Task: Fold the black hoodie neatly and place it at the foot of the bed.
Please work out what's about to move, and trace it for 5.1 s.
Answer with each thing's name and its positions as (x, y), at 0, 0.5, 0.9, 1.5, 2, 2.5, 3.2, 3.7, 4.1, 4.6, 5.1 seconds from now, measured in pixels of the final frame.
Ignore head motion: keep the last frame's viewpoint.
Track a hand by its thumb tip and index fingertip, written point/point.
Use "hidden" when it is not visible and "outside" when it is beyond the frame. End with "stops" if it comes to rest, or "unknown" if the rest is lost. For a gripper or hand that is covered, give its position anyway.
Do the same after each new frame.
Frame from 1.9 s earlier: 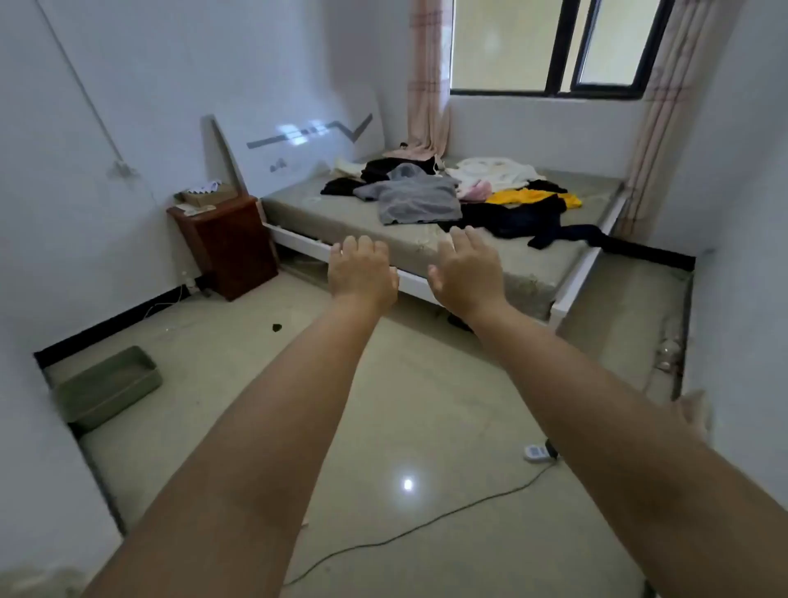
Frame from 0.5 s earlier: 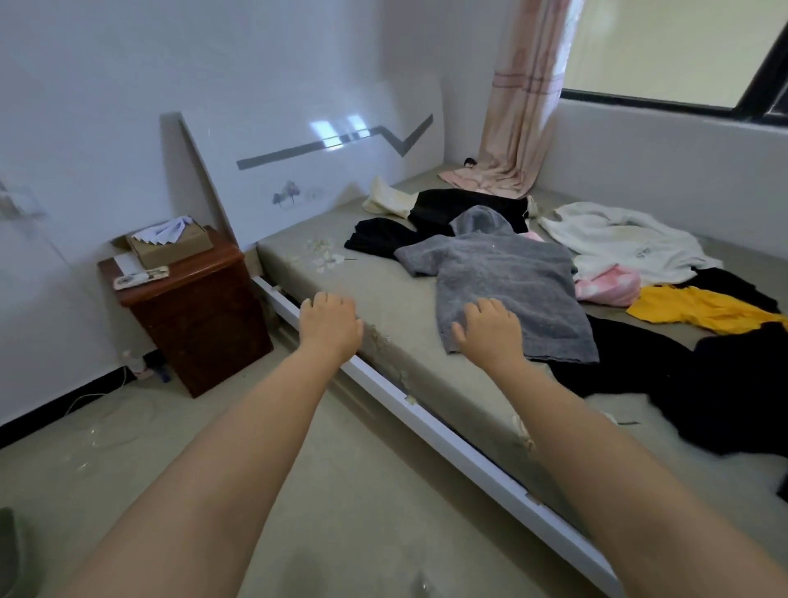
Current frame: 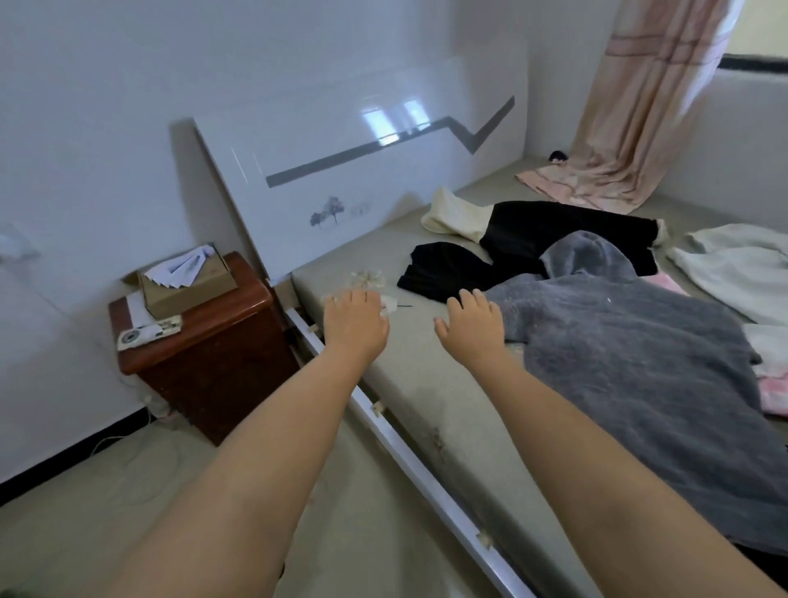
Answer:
black hoodie with cream hood: (548, 231) (548, 231) (548, 231) (548, 231) (533, 244) (498, 233) (443, 217) (484, 141) (455, 258) (460, 318) (466, 356)
left hand: (383, 313)/(367, 297) (352, 255)/(347, 244) (379, 231)/(375, 228) (421, 257)/(423, 250) (421, 260)/(421, 259) (419, 249)/(422, 234) (396, 89)/(402, 108) outside (450, 48)/(444, 51) (533, 207)/(551, 207) (486, 295)/(487, 289)
right hand: (438, 316)/(452, 302) (383, 264)/(397, 258) (428, 240)/(442, 239) (464, 244)/(474, 242) (483, 247)/(482, 252) (459, 236)/(456, 239) (439, 136)/(442, 138) outside (457, 79)/(455, 92) (589, 263)/(593, 267) (563, 347)/(564, 360)

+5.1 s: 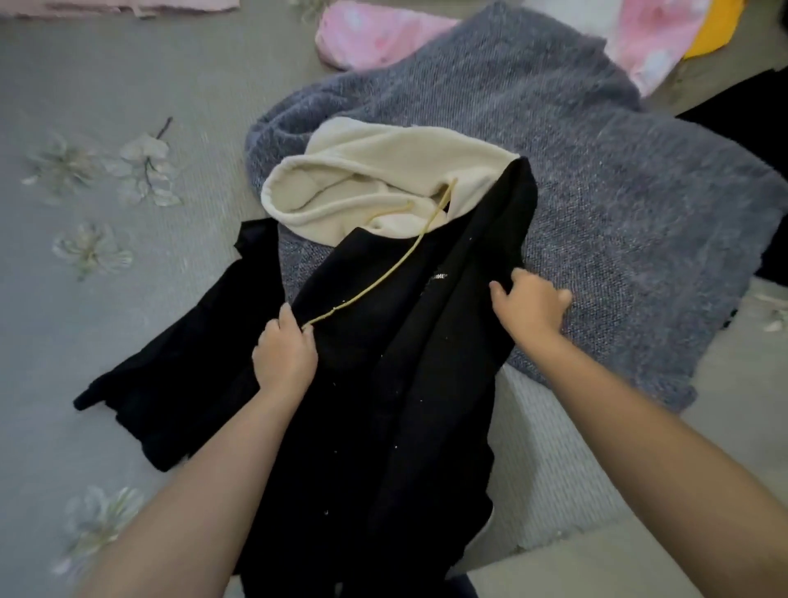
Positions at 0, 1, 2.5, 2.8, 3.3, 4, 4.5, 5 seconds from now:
black hoodie with cream hood: (388, 407) (456, 415) (285, 463) hidden hidden (86, 542) (199, 399) (187, 395)
left hand: (305, 325)/(284, 306) (384, 312)/(376, 306) unknown
right hand: (494, 276)/(510, 289) (571, 246)/(573, 257) (524, 31)/(519, 24) unknown

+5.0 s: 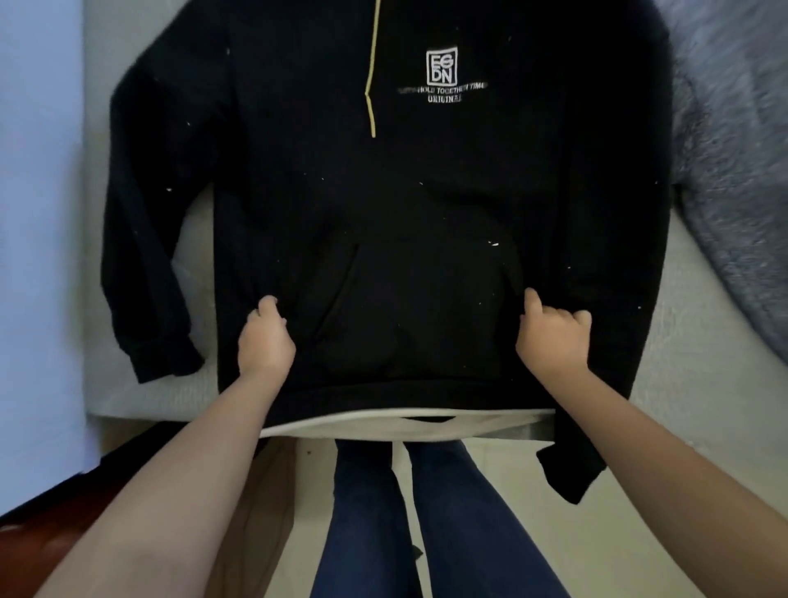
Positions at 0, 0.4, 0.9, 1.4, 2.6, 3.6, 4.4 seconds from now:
black hoodie with cream hood: (394, 185) (382, 231) (383, 227) (405, 219) (386, 116) (395, 227) (405, 222)
left hand: (276, 321)/(268, 300) (226, 355)/(237, 339) (272, 269)/(271, 248) (339, 120)/(330, 68) outside (327, 170)/(313, 133) (430, 309)/(432, 259)
right hand: (529, 320)/(534, 285) (489, 381)/(493, 336) (474, 307)/(489, 300) outside outside (476, 199)/(486, 170) (732, 310)/(706, 324)

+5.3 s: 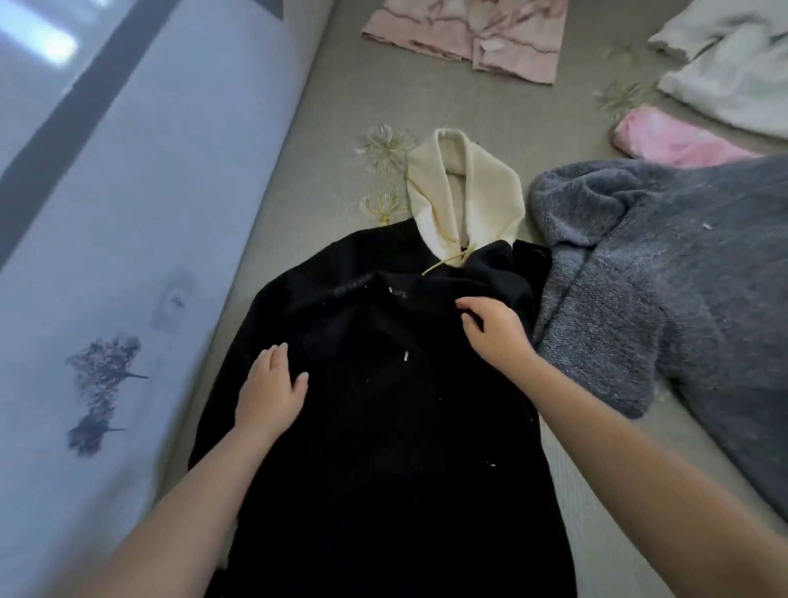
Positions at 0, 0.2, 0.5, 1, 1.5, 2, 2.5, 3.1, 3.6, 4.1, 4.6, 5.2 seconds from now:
black hoodie with cream hood: (388, 413) (407, 401) (424, 381) (471, 361) (492, 360) (470, 366) (433, 388) (431, 384) (426, 400) (435, 398) (401, 393) (441, 400)
left hand: (302, 369)/(278, 339) (360, 355)/(335, 322) (435, 297)/(433, 286) (537, 274)/(529, 272) (605, 291)/(603, 259) (570, 284)/(556, 278) (374, 317)/(361, 302) (388, 284)/(378, 258) (378, 314)/(368, 288) (222, 434)/(184, 431) (232, 315)/(234, 304) (422, 323)/(418, 294)
right hand: (463, 315)/(456, 303) (515, 336)/(526, 315) (522, 383)/(530, 351) (567, 402)/(557, 369) (564, 380)/(550, 354) (543, 398)/(543, 385) (538, 314)/(541, 294) (584, 286)/(593, 268) (488, 327)/(496, 301) (360, 398)/(352, 366) (396, 381)/(397, 350) (525, 386)/(560, 370)

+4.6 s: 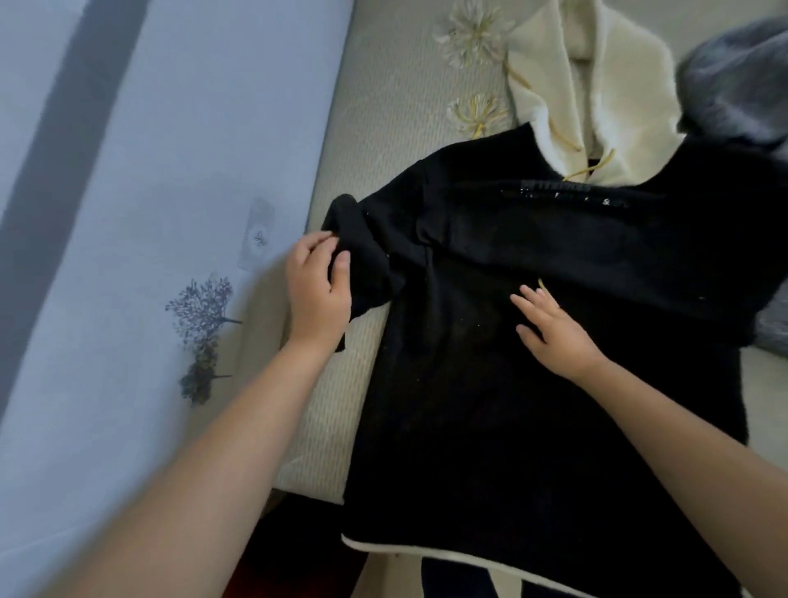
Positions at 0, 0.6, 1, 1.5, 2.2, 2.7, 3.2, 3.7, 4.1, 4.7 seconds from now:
black hoodie with cream hood: (542, 339) (560, 345) (546, 337) (539, 341) (537, 335) (516, 322) (521, 331) (527, 329) (538, 334) (561, 311)
left hand: (336, 252)/(333, 239) (548, 256)/(539, 220) (475, 274)/(492, 254) (467, 282)/(489, 255) (423, 276)/(410, 260) (389, 257)/(397, 271) (384, 279)/(387, 281) (386, 276)/(384, 280) (388, 277)/(386, 279) (541, 175)/(520, 142)
right hand: (514, 325)/(511, 289) (686, 328)/(732, 308) (755, 281)/(745, 267) (740, 322)/(736, 295) (419, 175)/(436, 145) (417, 144)/(422, 156) (404, 159)/(420, 152) (431, 180)/(444, 160) (534, 264)/(545, 235) (662, 135)/(657, 125)

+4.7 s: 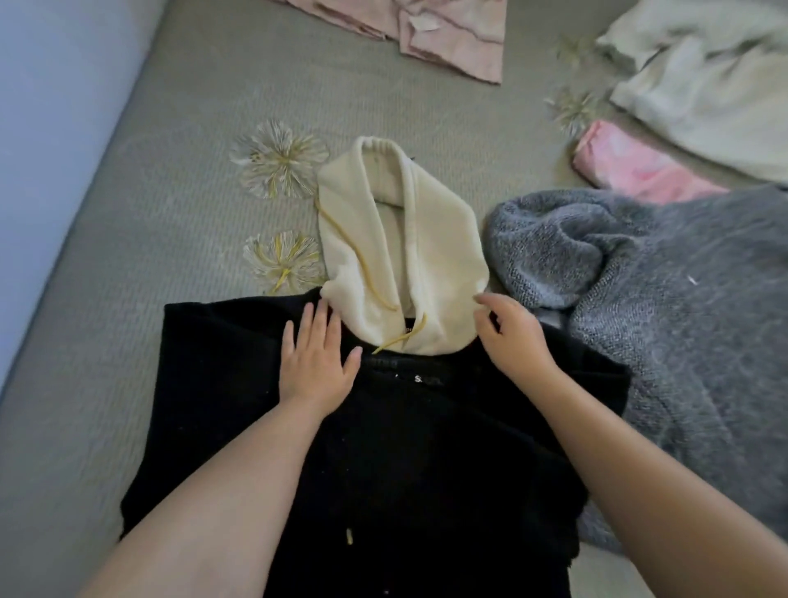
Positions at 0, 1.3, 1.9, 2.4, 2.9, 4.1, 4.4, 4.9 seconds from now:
black hoodie with cream hood: (394, 506) (379, 591) outside outside outside outside stops
left hand: (357, 339)/(332, 295) (297, 349)/(269, 314) (324, 313)/(328, 299) (300, 486)/(306, 468) outside outside outside outside
right hand: (475, 310)/(471, 294) (509, 363)/(486, 317) (482, 379)/(473, 370) (480, 511)/(471, 488) outside outside outside outside

